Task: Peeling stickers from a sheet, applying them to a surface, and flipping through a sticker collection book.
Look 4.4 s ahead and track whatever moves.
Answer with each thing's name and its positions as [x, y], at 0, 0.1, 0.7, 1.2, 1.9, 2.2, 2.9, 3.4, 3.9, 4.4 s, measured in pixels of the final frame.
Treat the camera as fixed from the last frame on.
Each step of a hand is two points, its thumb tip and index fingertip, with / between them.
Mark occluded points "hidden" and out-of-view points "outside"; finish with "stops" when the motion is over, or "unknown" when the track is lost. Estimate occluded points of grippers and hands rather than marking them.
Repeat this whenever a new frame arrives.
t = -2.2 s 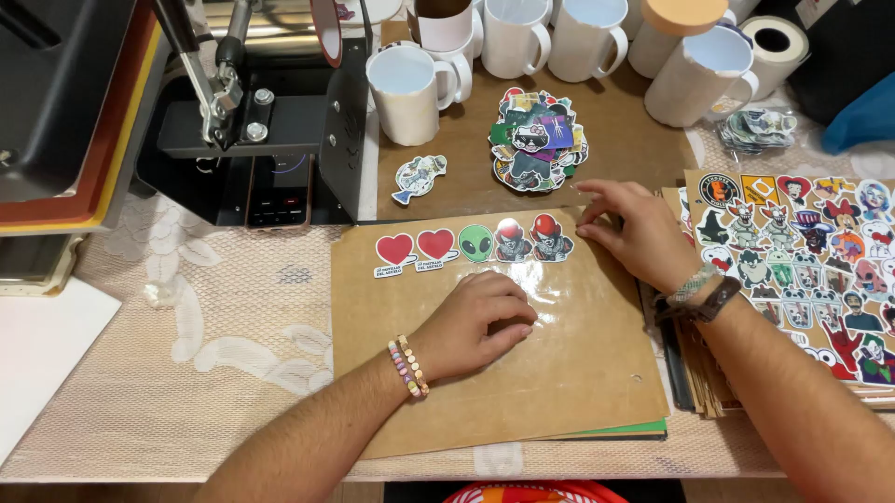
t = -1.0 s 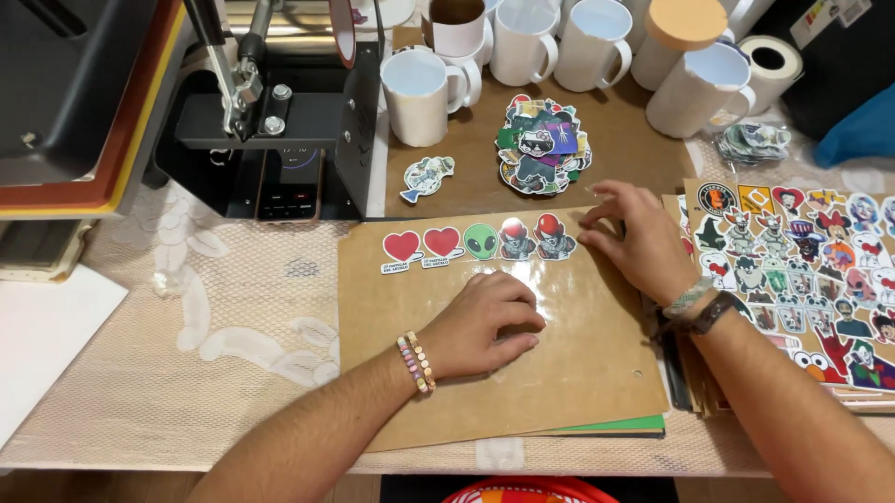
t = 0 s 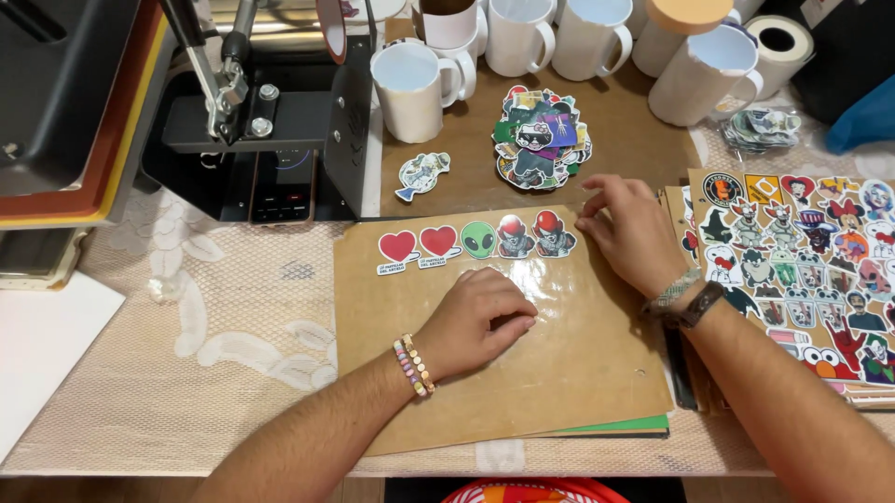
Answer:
clown sticker with red balloon: [552, 235] [552, 235] [552, 235] [552, 235] [552, 235] [552, 235] [556, 238] [555, 225] [572, 243] [512, 273]
left hand: [533, 323]/[536, 316] [532, 324]/[535, 317] [515, 284]/[515, 262] [501, 274]/[506, 270] [506, 279]/[515, 263] [519, 286]/[525, 263] [540, 328]/[513, 233] [537, 331]/[517, 238] [541, 317]/[520, 242] [508, 275]/[518, 260]
right hand: [582, 225]/[586, 188] [580, 223]/[581, 193] [548, 269]/[539, 224] [535, 300]/[526, 247] [544, 302]/[517, 270] [559, 289]/[528, 259] [551, 270]/[545, 190] [570, 225]/[577, 166] [601, 232]/[617, 176] [520, 286]/[519, 254]

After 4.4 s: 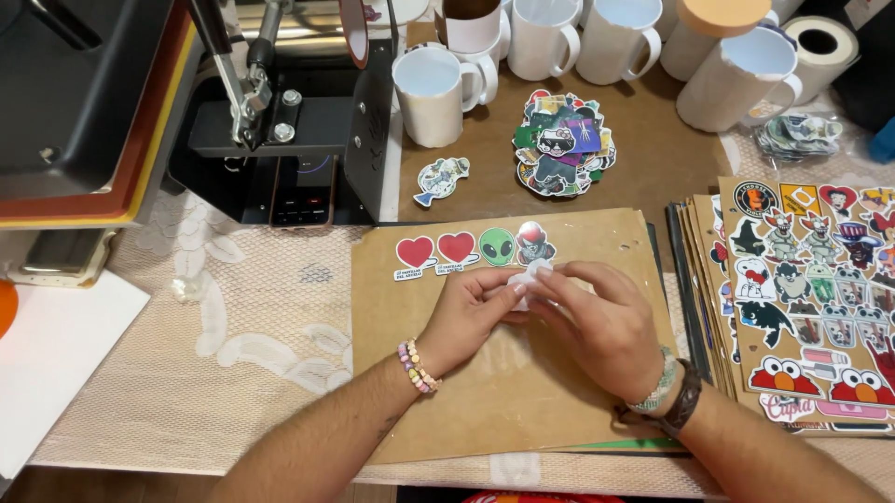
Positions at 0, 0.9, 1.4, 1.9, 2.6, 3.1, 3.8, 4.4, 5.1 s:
clown sticker with red balloon: [530, 284] [536, 282] [551, 216] [567, 151] stops
clown sticker with red balloon: [534, 243] [534, 243] [534, 243] [534, 243] [534, 243] [534, 243] [534, 243] [539, 246] [562, 246]
left hand: [526, 286]/[536, 271] [522, 288]/[527, 266] [529, 205]/[539, 194] [594, 219]/[598, 193] [574, 254]/[574, 247] [568, 251]/[582, 228] [549, 263]/[552, 206] [538, 318]/[509, 215] [537, 241]/[550, 213]
right hand: [538, 299]/[538, 266] [597, 270]/[614, 228] [601, 273]/[637, 229] [639, 251]/[658, 202] [609, 271]/[646, 210] [590, 284]/[606, 228] [563, 289]/[602, 209] [534, 272]/[523, 202] [585, 238]/[614, 188]

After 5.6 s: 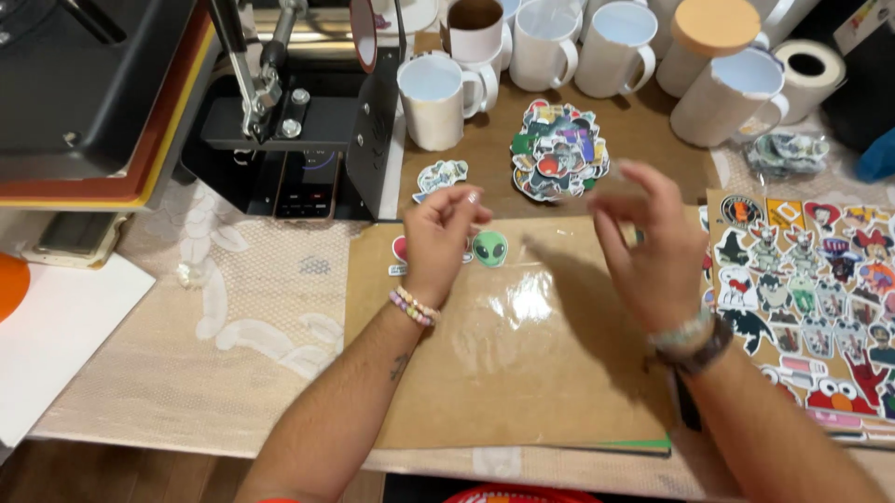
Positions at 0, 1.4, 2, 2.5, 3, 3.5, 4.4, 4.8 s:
green alien sticker: [489, 249] [489, 249] [489, 249] [489, 249] [489, 249] [489, 249] [500, 254] [514, 226]
left hand: [475, 197]/[479, 189] [487, 208]/[493, 205] [494, 209]/[497, 201] [525, 232]/[523, 216] [526, 231]/[522, 210] [530, 233]/[519, 205] [481, 349]/[478, 250] [480, 351]/[475, 251]
right hand: [595, 207]/[621, 164] [523, 257]/[512, 222] [568, 189]/[583, 163] [548, 251]/[561, 208] [539, 259]/[544, 210] [551, 253]/[558, 203] [500, 278]/[499, 207] [526, 221]/[532, 177]

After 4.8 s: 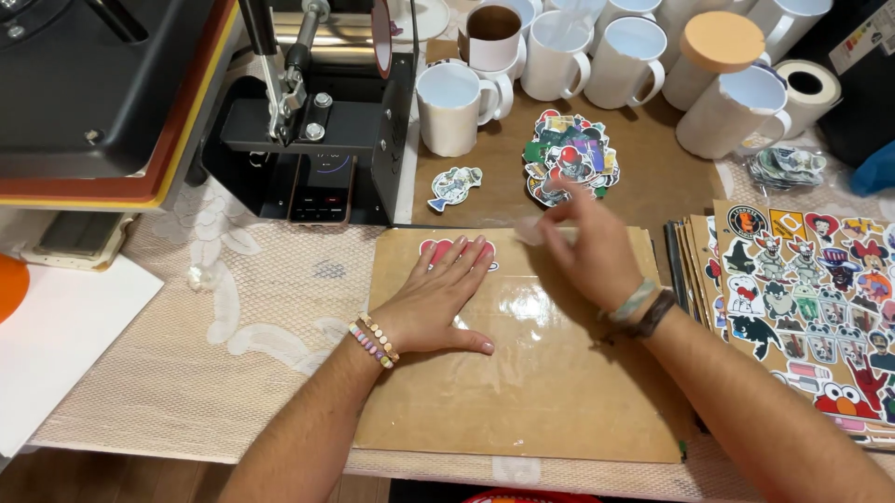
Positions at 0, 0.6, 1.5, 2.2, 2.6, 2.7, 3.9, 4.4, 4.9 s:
green alien sticker: [531, 232] [519, 289] [517, 281] [562, 165] stops
left hand: [496, 354]/[490, 256] [515, 293]/[523, 285] [505, 284]/[517, 281] [546, 174]/[560, 143] [540, 265]/[538, 257] [538, 264]/[532, 256] [490, 248]/[483, 241] [459, 330]/[437, 212] [462, 344]/[436, 216]
right hand: [542, 227]/[549, 185] [531, 296]/[554, 255] [582, 265]/[597, 238] [607, 278]/[651, 245] [564, 290]/[609, 239] [561, 290]/[607, 238] [529, 291]/[570, 229] [478, 297]/[472, 215] [474, 260]/[463, 244]

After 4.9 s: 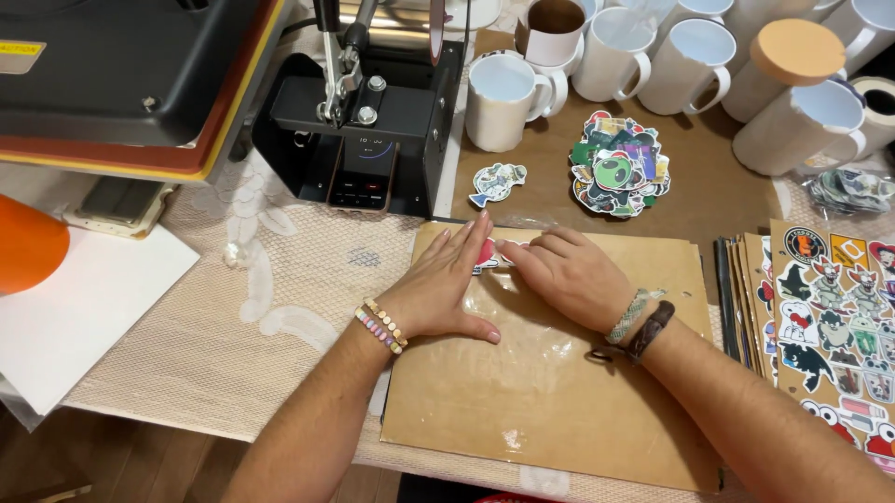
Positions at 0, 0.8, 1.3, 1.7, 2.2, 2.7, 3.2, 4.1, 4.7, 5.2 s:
red heart sticker with caption: [512, 254] [531, 273] [537, 270] [539, 278] [547, 276] [577, 222] [613, 165] stops
red heart sticker with caption: [484, 254] [484, 254] [484, 254] [484, 254] [484, 254] [484, 254] [484, 254] [531, 214] [514, 243] [514, 250]
left hand: [500, 348]/[482, 214] [515, 268]/[525, 260] [528, 290]/[537, 283] [532, 296]/[538, 295] [528, 290]/[533, 292] [511, 273]/[506, 243] [476, 331]/[460, 200] [470, 335]/[463, 209] [515, 267]/[518, 248] [505, 262]/[505, 251]
right hand: [517, 263]/[508, 245] [544, 279]/[570, 224] [546, 286]/[576, 241] [556, 280]/[586, 246] [605, 250]/[634, 220] [600, 229]/[670, 172] [497, 299]/[509, 201] [536, 218]/[592, 152] [517, 255]/[580, 192] [523, 257]/[573, 202]

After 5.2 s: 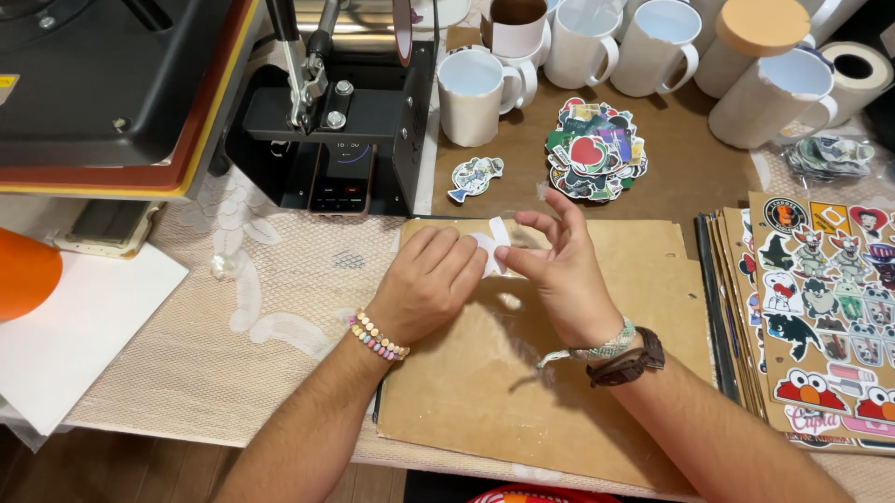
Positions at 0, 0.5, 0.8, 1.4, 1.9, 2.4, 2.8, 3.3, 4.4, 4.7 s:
red heart sticker with caption: [489, 247] [485, 254] [505, 254] [590, 137] [583, 148] stops
left hand: [481, 259]/[482, 249] [462, 243]/[464, 245] [432, 226]/[448, 229] [456, 236]/[461, 207] [469, 256]/[495, 222] [473, 254]/[510, 232] [474, 254]/[503, 227] [479, 261]/[506, 229] [445, 294]/[422, 226] [447, 293]/[424, 226]
right hand: [501, 253]/[549, 195] [500, 259]/[556, 195] [523, 260]/[577, 203] [609, 145]/[671, 75] [497, 261]/[520, 187] [549, 246]/[546, 204] [558, 238]/[548, 203] [540, 250]/[523, 220] [449, 259]/[443, 241] [440, 255]/[445, 250]

